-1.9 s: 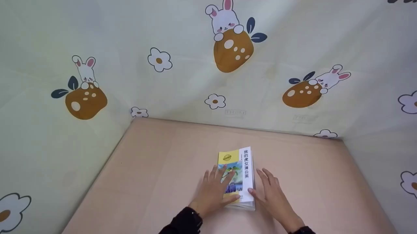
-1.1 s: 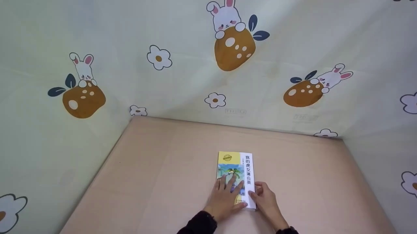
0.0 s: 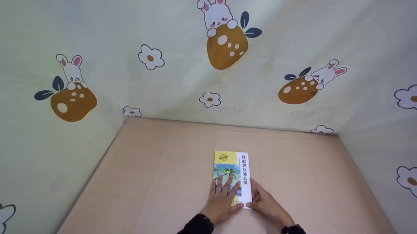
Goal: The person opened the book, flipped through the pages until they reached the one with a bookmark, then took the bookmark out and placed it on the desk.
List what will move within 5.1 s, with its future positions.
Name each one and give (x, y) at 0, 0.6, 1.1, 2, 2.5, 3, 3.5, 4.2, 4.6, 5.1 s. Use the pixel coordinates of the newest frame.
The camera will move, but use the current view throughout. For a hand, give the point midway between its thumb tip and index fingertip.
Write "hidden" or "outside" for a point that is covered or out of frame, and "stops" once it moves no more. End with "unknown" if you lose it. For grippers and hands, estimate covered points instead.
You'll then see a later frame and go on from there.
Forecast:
paperback book with yellow and white cover: (232, 179) (232, 178) (232, 178) (232, 178) (232, 178) (232, 179) (224, 177) (220, 177) stops

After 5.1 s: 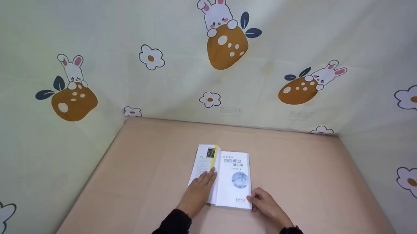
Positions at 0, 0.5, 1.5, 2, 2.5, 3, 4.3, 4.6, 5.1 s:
left hand: (207, 182) (216, 184) (231, 199) (231, 197) (226, 189) (217, 186) (189, 190) (189, 188) (207, 187)

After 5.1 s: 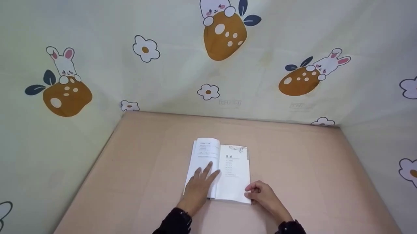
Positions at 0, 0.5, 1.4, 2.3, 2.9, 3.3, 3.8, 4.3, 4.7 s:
left hand: (206, 181) (212, 183) (228, 184) (230, 193) (223, 189) (218, 185) (204, 183) (198, 181) (199, 179)

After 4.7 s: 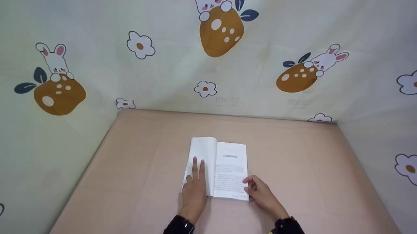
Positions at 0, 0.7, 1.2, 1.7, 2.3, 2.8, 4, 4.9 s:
left hand: (197, 177) (205, 179) (213, 182) (218, 180) (221, 181) (223, 186) (209, 180) (199, 176)

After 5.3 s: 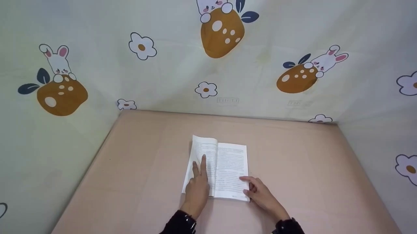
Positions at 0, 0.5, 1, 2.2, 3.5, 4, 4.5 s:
left hand: (200, 172) (197, 186) (190, 185) (213, 179) (218, 179) (220, 182) (223, 187)

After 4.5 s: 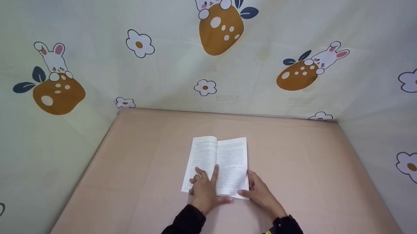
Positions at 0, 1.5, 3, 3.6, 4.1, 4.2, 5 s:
left hand: (222, 185) (194, 179) (198, 179) (215, 180) (220, 179) (220, 179) (223, 185)

